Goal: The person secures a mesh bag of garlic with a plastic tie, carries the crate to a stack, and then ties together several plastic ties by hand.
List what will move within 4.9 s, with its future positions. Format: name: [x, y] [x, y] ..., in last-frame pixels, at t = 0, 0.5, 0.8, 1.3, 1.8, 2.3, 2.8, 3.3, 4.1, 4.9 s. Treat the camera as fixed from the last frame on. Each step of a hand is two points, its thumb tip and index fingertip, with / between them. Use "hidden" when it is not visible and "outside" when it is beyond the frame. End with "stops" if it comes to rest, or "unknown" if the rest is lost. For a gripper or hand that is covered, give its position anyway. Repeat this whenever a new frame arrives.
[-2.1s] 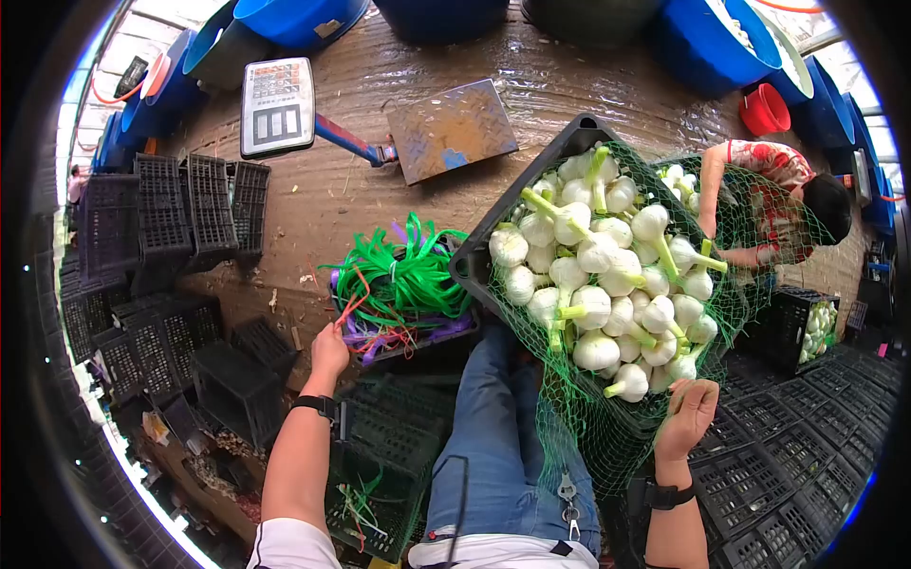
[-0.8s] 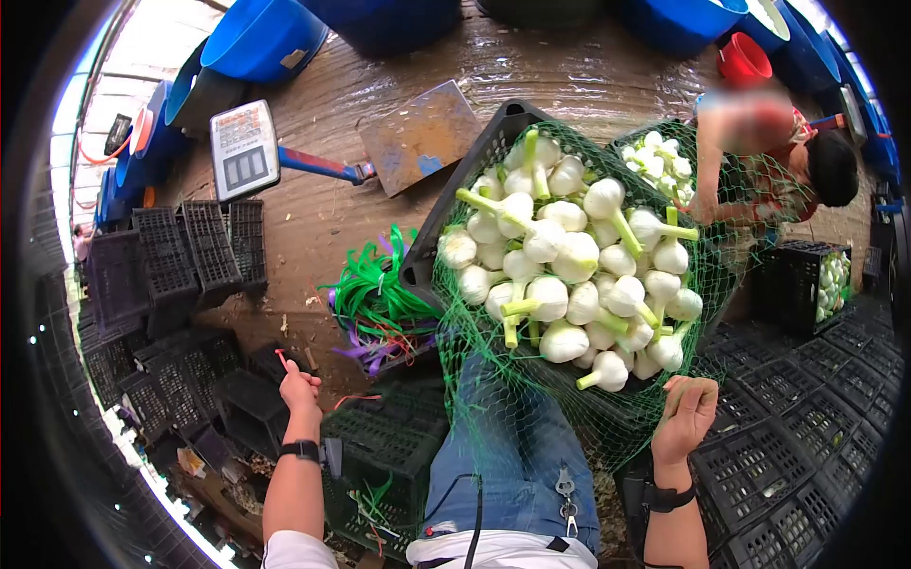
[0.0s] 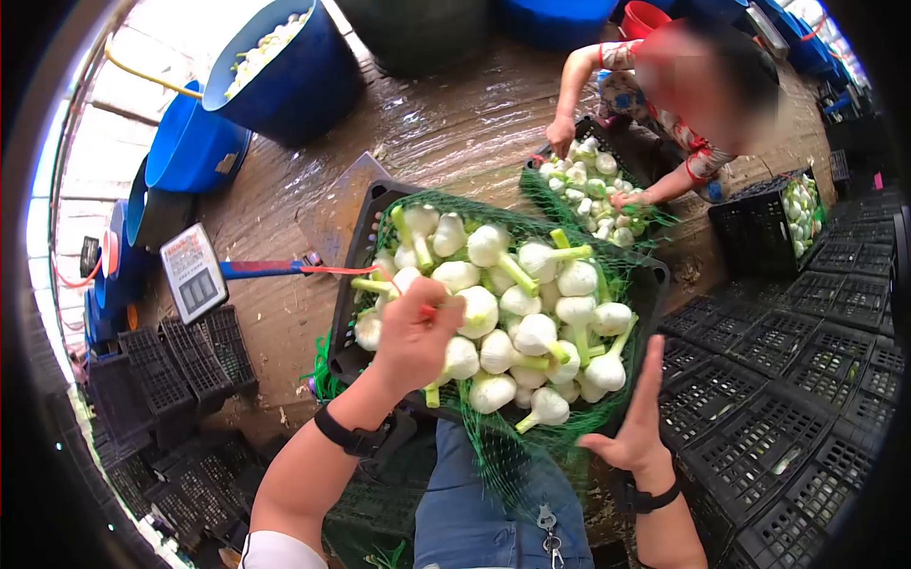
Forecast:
red plastic tie: [373, 272] [428, 254] [430, 266] [436, 266] [513, 253] [479, 247] [431, 294] [456, 322] [486, 278] [701, 258]
green mesh bag of garlic: [495, 316] [492, 315] [490, 315] [493, 310] [495, 308] [503, 309] [501, 313] [509, 315] [478, 302] [487, 308]
left hand: [463, 308]/[451, 305] [510, 350]/[484, 357] [513, 400]/[499, 355] [531, 386]/[557, 357] [520, 430]/[525, 419] [480, 400]/[490, 384] [494, 372]/[493, 323] [547, 372]/[548, 356] [527, 430]/[556, 406] [533, 425]/[582, 405]
right hand: [577, 439]/[655, 348] [550, 348]/[542, 321] [537, 379]/[547, 369] [577, 439]/[610, 393] [534, 367]/[522, 327] [527, 396]/[508, 378] [518, 432]/[525, 418] [538, 459]/[546, 445] [487, 364]/[498, 347] [701, 294]/[719, 266]

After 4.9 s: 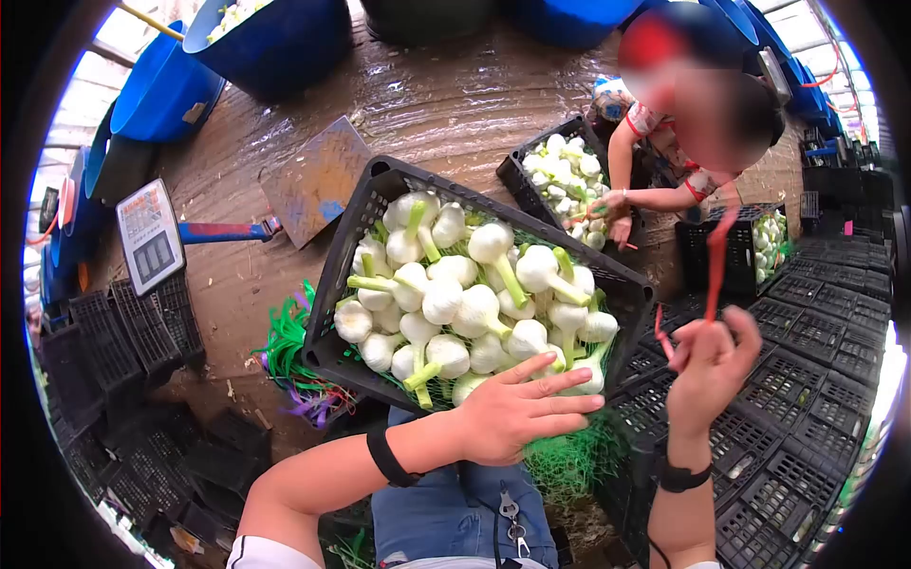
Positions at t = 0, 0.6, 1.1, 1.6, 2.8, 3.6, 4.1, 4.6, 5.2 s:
red plastic tie: [712, 296] [624, 356] [626, 333] [550, 320] [567, 335] [556, 313] [600, 322] [599, 354] [444, 358]
green mesh bag of garlic: [473, 302] [506, 306] [535, 298] [497, 310] [511, 310] [525, 317] [535, 313] [530, 313] [506, 287]
left hand: [535, 430]/[586, 414] [583, 447]/[592, 430] [551, 422]/[586, 331] [547, 359]/[569, 328] [581, 413]/[565, 393] [576, 377]/[569, 374] [572, 404]/[571, 393] [555, 410]/[561, 398] [563, 421]/[583, 399]
right hand: [708, 327]/[726, 305] [543, 382]/[568, 343] [566, 379]/[569, 344] [527, 410]/[514, 373] [615, 357]/[613, 344] [573, 446]/[574, 443] [443, 395]/[446, 371] [429, 375]/[443, 344] [477, 368]/[488, 349]

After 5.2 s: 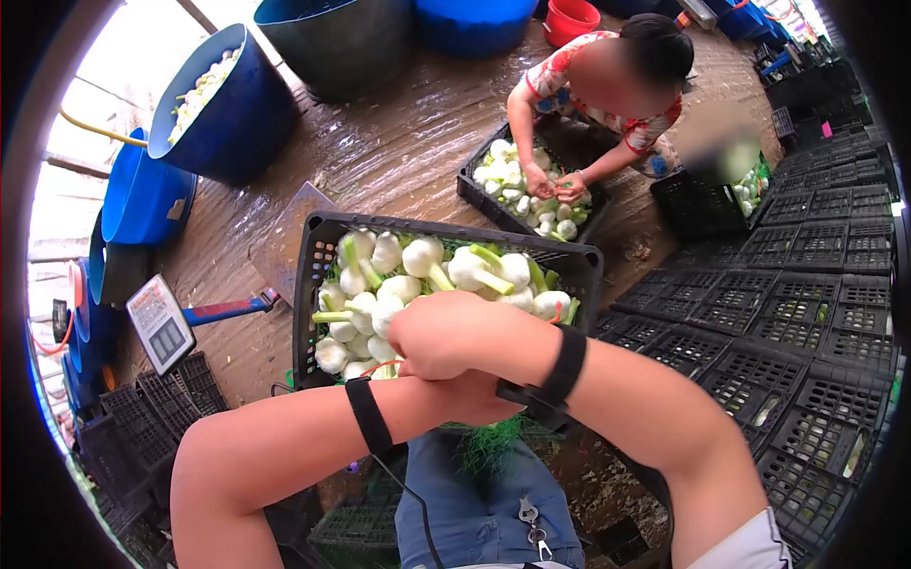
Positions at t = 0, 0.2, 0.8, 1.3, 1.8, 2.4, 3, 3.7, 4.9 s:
red plastic tie: [384, 364] [380, 358] [375, 386] [430, 370] [515, 339] [411, 376] [455, 323] [418, 374] [482, 420]
green mesh bag of garlic: [434, 292] [422, 293] [399, 302] [403, 298] [411, 313] [460, 326] [470, 312] [477, 323] [481, 325]
left hand: [524, 405]/[543, 380] [519, 398]/[530, 381] [524, 384]/[539, 362] [517, 386]/[532, 363] [496, 376]/[489, 373] [505, 381]/[482, 402] [496, 395]/[495, 380] [492, 378]/[481, 410] [480, 376]/[504, 403]
right hand: [407, 366]/[419, 348] [427, 372]/[426, 363] [405, 403]/[408, 378] [353, 359]/[367, 362] [592, 227]/[564, 230] [420, 492]/[422, 485] [525, 360]/[502, 345] [471, 460]/[470, 463] [480, 442]/[473, 437]

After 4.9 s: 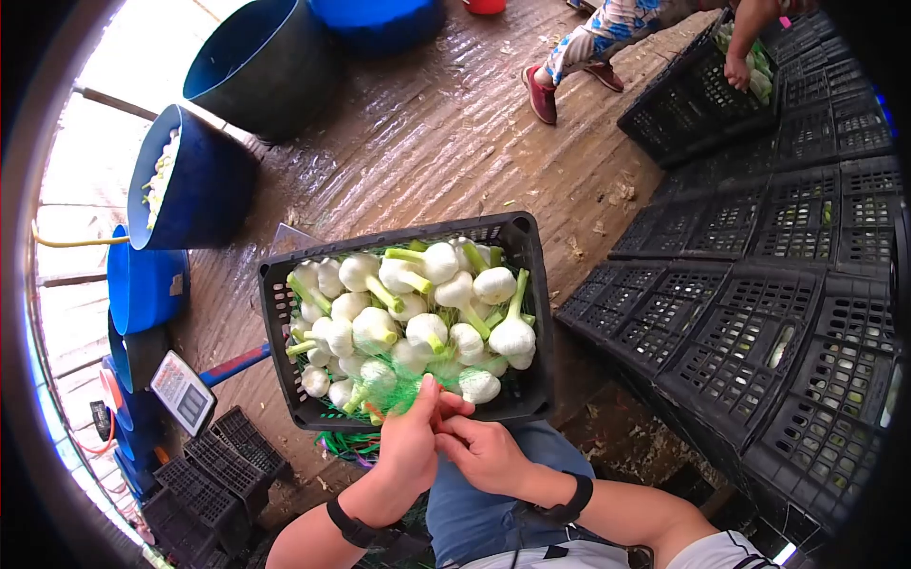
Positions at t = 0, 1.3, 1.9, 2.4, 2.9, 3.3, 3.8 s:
red plastic tie: [436, 418] [450, 407] [449, 398] [452, 396] [452, 413] [453, 397] [451, 395]
left hand: [421, 377]/[452, 399] [408, 380]/[428, 409] [414, 387]/[434, 411] [412, 386]/[432, 415] [415, 383]/[437, 398] stops
right hand: [439, 441]/[436, 436] [443, 396]/[444, 393] [435, 392]/[433, 393] [450, 394]/[462, 375] [445, 403]/[441, 393] [453, 393]/[441, 381] [447, 389]/[450, 386]

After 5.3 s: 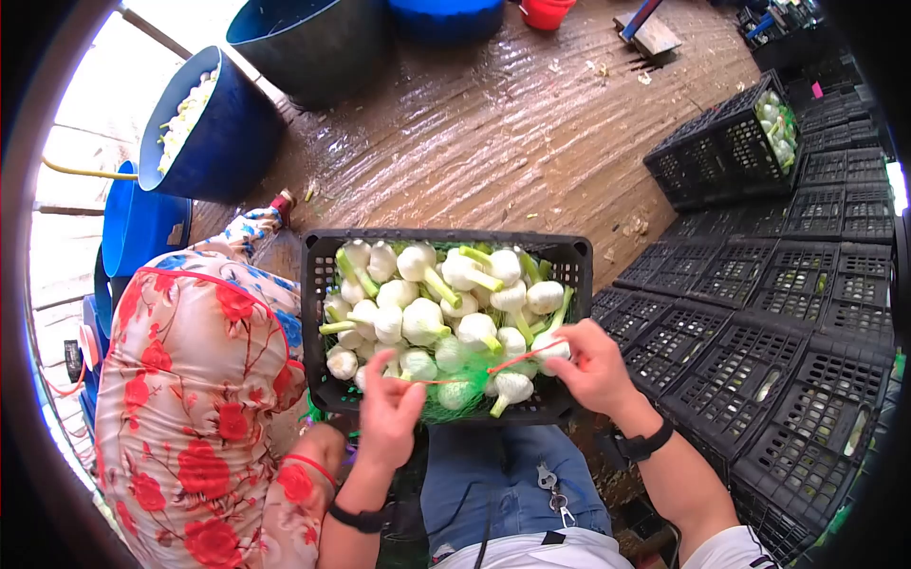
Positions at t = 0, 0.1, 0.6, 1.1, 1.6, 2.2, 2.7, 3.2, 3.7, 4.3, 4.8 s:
green mesh bag of garlic: [444, 324] [444, 324] [444, 324] [444, 324] [444, 324] [448, 323] [520, 277] [809, 190] [725, 166] [722, 156] [644, 182]
black plastic crate: [447, 324] [447, 324] [443, 324] [452, 318] [452, 320] [449, 322] [521, 272] [679, 219] [701, 172] [702, 159] [614, 185]
left hand: [415, 387]/[392, 354] [354, 380]/[322, 346] [327, 323]/[302, 314] [325, 318]/[320, 316] [335, 320]/[319, 316] [327, 318]/[320, 315] [364, 350]/[350, 314] unknown
right hand: [557, 361]/[566, 350] [604, 338]/[626, 288] [585, 307]/[569, 317] [595, 297]/[580, 305] [584, 302]/[566, 307] [568, 303]/[554, 311] [689, 220]/[689, 229] [824, 166]/[795, 158] [766, 158]/[769, 167] [759, 164]/[754, 173] [713, 100]/[688, 118]

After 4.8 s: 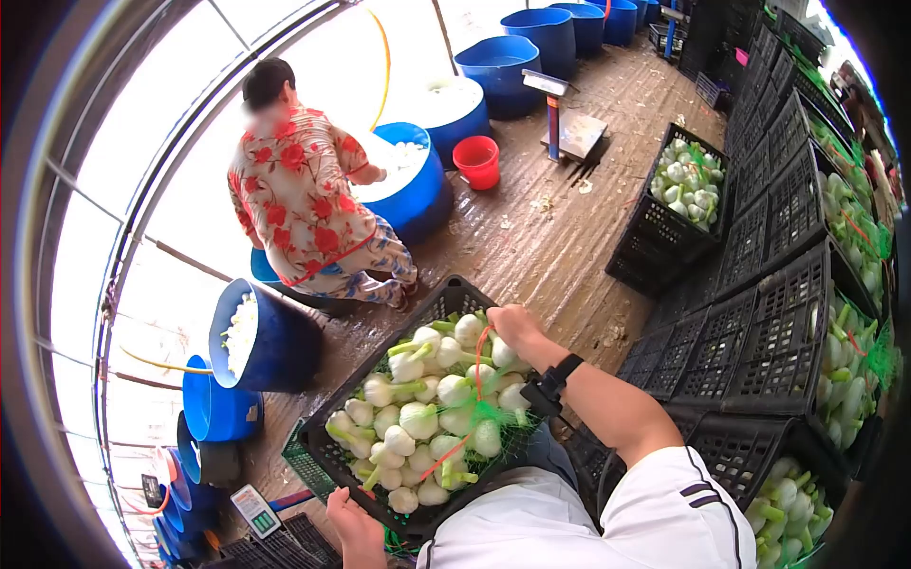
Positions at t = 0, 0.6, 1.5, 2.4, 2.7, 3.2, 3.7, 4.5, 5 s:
green mesh bag of garlic: [427, 410] [477, 308] [509, 269] [513, 255] [512, 245] [575, 140] [679, 91] [697, 111] [704, 118]
black plastic crate: [424, 410] [480, 305] [507, 268] [509, 256] [510, 244] [572, 147] [676, 99] [685, 119] [692, 125]
left hand: [344, 489]/[350, 485] [374, 372]/[382, 372] [402, 317]/[410, 313] [407, 299]/[421, 297] [403, 292]/[416, 289] [472, 181]/[475, 185] [653, 116]/[650, 126] [704, 133]/[698, 154] [706, 141]/[701, 160]
right hand: [490, 314]/[497, 322] [531, 250]/[542, 260] [584, 233]/[587, 244] [600, 214]/[601, 229] [596, 198]/[597, 215] [648, 102]/[664, 125] [705, 49]/[714, 63] [698, 67]/[705, 75] [700, 70]/[707, 81]

